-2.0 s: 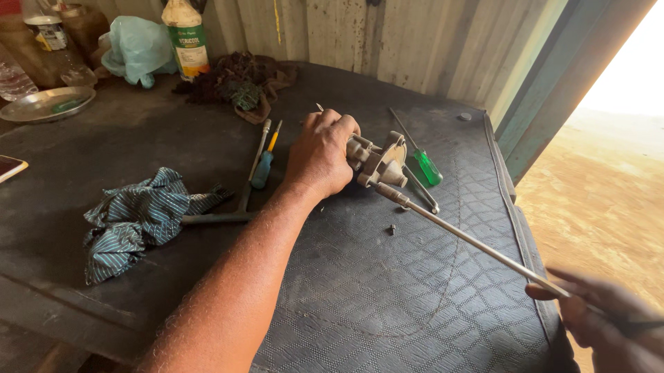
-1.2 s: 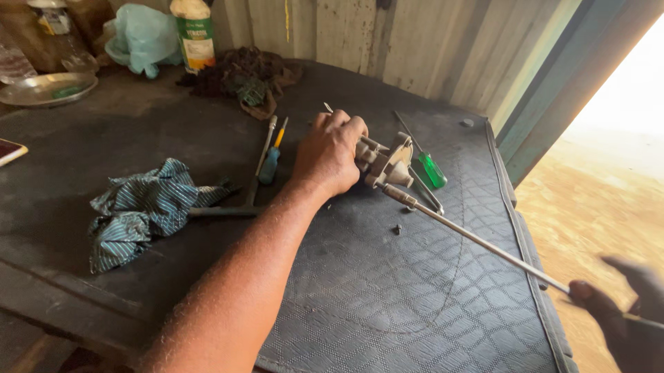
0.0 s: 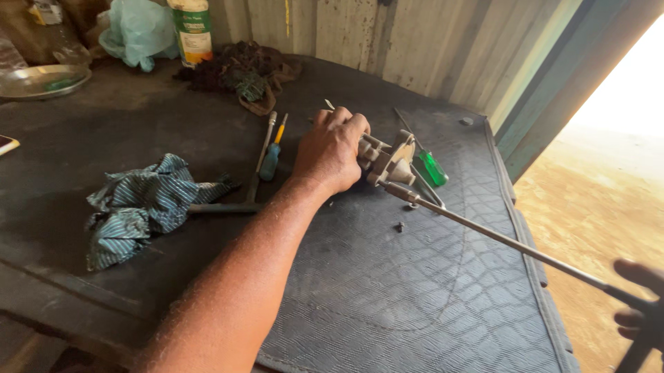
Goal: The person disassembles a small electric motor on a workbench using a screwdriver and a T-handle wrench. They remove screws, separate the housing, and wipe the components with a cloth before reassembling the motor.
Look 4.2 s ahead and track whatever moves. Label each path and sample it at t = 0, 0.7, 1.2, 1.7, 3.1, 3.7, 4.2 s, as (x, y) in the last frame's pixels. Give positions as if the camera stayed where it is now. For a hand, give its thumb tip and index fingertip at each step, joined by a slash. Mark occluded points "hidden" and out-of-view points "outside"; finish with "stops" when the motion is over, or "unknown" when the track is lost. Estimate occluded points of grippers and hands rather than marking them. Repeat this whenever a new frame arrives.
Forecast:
small metal starter motor: (375, 155) (370, 159) (367, 161) (371, 159) (359, 152) stops
grey T-handle socket wrench: (517, 247) (507, 239) (495, 247) (527, 238) (516, 253) (506, 243) (504, 263)
left hand: (349, 154)/(362, 136) (344, 162)/(358, 140) (340, 166)/(352, 147) (354, 159)/(368, 135) (378, 202)/(380, 204) (375, 199)/(381, 203) (369, 196)/(376, 207)
right hand: (623, 281)/(619, 259) (617, 298)/(619, 278) (634, 309)/(624, 281) (634, 295)/(650, 265) (642, 307)/(652, 283) (611, 273)/(616, 258) (586, 312)/(584, 285)

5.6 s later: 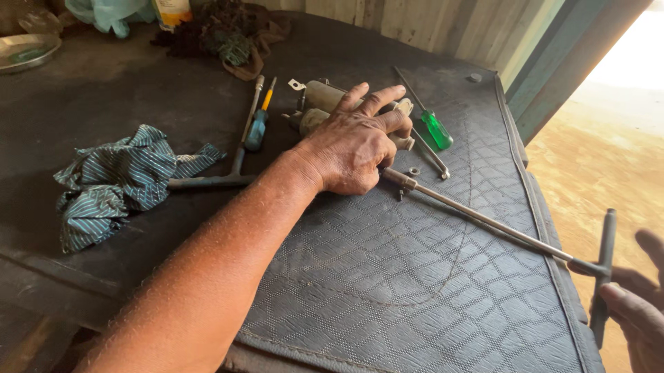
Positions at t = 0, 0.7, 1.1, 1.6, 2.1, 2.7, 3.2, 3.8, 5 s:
small metal starter motor: (350, 117) (350, 115) (351, 117) (357, 130) (366, 120) (367, 107) (363, 110) stops
grey T-handle socket wrench: (496, 224) (493, 229) (512, 219) (517, 246) (394, 241) (345, 195) stops
long metal bolt: hidden hidden hidden (383, 161) (383, 161) (396, 138) (391, 145) hidden (387, 150)
left hand: (372, 166)/(375, 177) (370, 167)/(379, 173) (373, 167)/(380, 173) (355, 177)/(378, 101) (388, 110)/(366, 109) (400, 96)/(371, 97) (395, 99)/(365, 101) (390, 104)/(361, 107) (386, 97)/(360, 107)
right hand: (614, 289)/(630, 251) (613, 281)/(578, 289) (630, 272)/(620, 255) (599, 295)/(593, 273) (491, 305)/(440, 255) (410, 147)/(421, 154) (389, 154)/(401, 142) (385, 149)/(400, 147) (384, 158)/(400, 147)

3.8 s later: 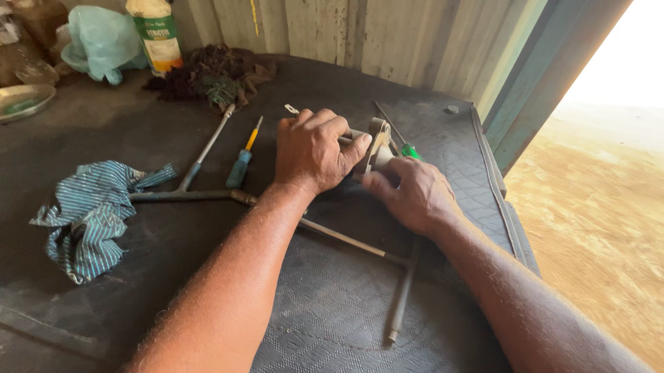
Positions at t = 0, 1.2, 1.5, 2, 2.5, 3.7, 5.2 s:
left hand: (371, 139)/(343, 142) (366, 133)/(343, 142) (354, 123)/(345, 131) stops
right hand: (368, 182)/(384, 178) (368, 190)/(384, 179) (370, 192)/(386, 183) (369, 186)/(386, 182) (369, 187)/(385, 184) (372, 184)/(387, 183) (371, 192)/(390, 190)

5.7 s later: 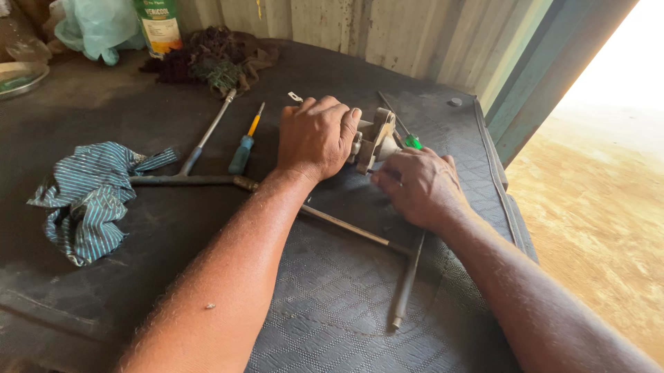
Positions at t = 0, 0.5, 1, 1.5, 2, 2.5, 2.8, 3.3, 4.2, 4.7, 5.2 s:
right hand: (373, 183)/(387, 177) (371, 186)/(388, 172) (367, 184)/(384, 174) (369, 181)/(386, 179) (370, 175)/(380, 165) (370, 180)/(379, 167) (372, 179)/(378, 177) (373, 180)/(375, 175) (380, 182)/(393, 174) stops

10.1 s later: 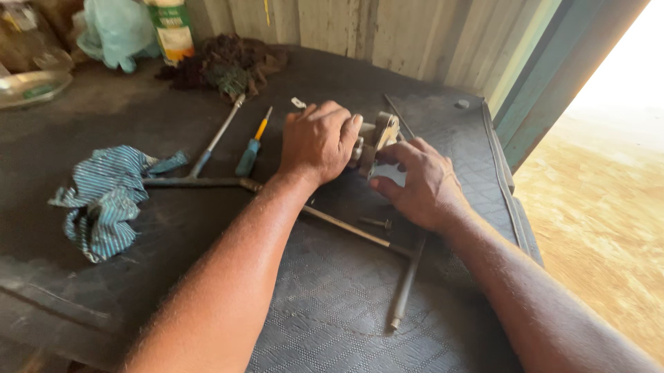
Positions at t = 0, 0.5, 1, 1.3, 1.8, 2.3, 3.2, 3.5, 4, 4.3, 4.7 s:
small metal starter motor: (353, 142) (343, 145) (343, 145) (343, 145) (343, 145) (343, 145) (343, 145) (343, 145) (343, 145) (343, 145) (335, 149)
grey T-handle socket wrench: (333, 221) (333, 221) (333, 221) (333, 221) (324, 216) (292, 211) (176, 203) stops
blue T-handle socket wrench: (211, 147) (211, 147) (211, 147) (211, 147) (211, 147) (198, 145) (167, 116) stops
blue striped cloth: (107, 197) (107, 197) (131, 171) (134, 183) (93, 178) (96, 170) (66, 148) (81, 141) (114, 150) (412, 90) (388, 126)
small metal nut: hidden (375, 211) (375, 211) (375, 211) (375, 211) (375, 211) (375, 211) (375, 211) (274, 228) hidden hidden
left hand: (358, 117)/(350, 125) (278, 148)/(261, 121) (133, 166)/(129, 155) (124, 166)/(126, 157) (58, 167)/(48, 151) (82, 167)/(80, 152) (65, 168)/(62, 149) (87, 165)/(85, 142) (110, 155)/(109, 138) (376, 169)/(342, 83) (340, 184)/(343, 125)
right hand: (374, 183)/(382, 159) (415, 146)/(423, 125) (397, 167)/(395, 156) (377, 202)/(368, 181) (352, 233)/(367, 214) (329, 221)/(327, 208) (215, 206)/(219, 197) (400, 228)/(386, 203) (294, 234)/(276, 202) (372, 120)/(364, 106) (365, 147)/(378, 139)

